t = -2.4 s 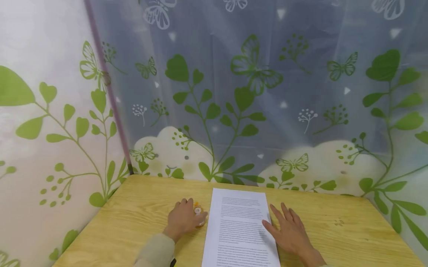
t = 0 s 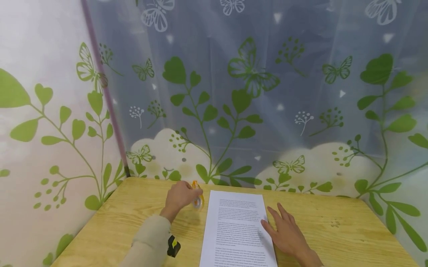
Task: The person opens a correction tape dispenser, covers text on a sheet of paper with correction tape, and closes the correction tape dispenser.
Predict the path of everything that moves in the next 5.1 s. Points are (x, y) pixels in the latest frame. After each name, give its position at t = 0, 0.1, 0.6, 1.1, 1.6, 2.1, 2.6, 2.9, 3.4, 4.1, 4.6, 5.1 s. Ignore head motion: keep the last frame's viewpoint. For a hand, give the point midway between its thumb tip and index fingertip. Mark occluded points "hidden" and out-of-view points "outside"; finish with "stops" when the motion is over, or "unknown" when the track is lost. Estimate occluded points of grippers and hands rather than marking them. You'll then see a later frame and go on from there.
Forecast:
orange and clear correction tape dispenser: (198, 195) (198, 195) (210, 203) (224, 208) (238, 213) (244, 214) (243, 214) (242, 214) (245, 214) (249, 215) (249, 217) (253, 214)
left hand: (197, 191) (197, 190) (208, 192) (218, 198) (231, 205) (237, 208) (238, 210) (229, 204) (233, 208) (238, 217) (242, 219) (232, 213)
right hand: (262, 209) (262, 209) (262, 208) (260, 206) (253, 202) (246, 202) (244, 204) (247, 204) (248, 203) (254, 204) stops

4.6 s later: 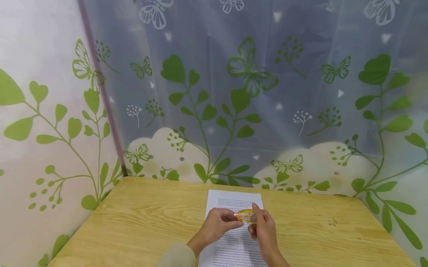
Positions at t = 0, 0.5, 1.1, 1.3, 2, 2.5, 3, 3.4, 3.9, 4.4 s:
orange and clear correction tape dispenser: (247, 216) (251, 214) (256, 215) (258, 216) (246, 216) (232, 214) stops
left hand: (240, 219) (231, 212) (212, 207) (215, 215) unknown
right hand: (251, 204) (253, 202) (258, 205) (259, 204) (246, 204) (227, 205) (226, 206) stops

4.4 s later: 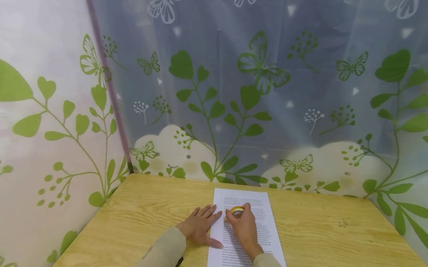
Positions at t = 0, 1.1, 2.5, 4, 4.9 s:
orange and clear correction tape dispenser: (236, 212) (239, 213) (243, 213) (246, 213) (248, 213)
right hand: (232, 206) (234, 206) (238, 207) (240, 208) (242, 208)

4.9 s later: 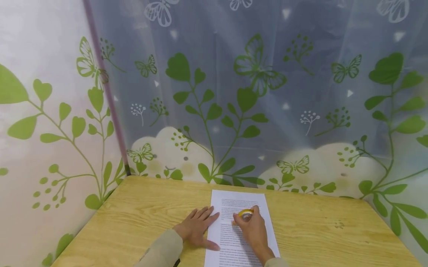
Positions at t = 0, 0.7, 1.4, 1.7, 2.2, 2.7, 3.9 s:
orange and clear correction tape dispenser: (245, 215) (245, 215) (247, 215) (247, 215) (250, 216) (251, 216) (257, 216)
right hand: (239, 210) (239, 210) (241, 210) (242, 210) (243, 210) (244, 210) (251, 211)

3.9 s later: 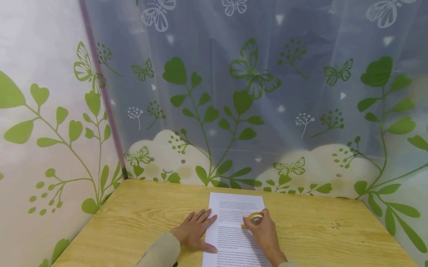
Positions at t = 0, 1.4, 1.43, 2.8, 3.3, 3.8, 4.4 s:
orange and clear correction tape dispenser: (255, 218) (260, 219) (260, 219) (264, 218) (269, 219) (271, 219) (272, 219)
right hand: (248, 213) (252, 213) (252, 213) (257, 213) (261, 214) stops

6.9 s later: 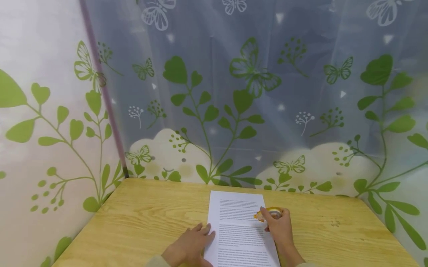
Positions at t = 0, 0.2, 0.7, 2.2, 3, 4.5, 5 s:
orange and clear correction tape dispenser: (271, 214) (253, 216) (234, 216) (233, 216) (232, 215) (242, 217) (245, 217)
right hand: (264, 203) (247, 206) (229, 208) (228, 209) (228, 209) (236, 212) (239, 211)

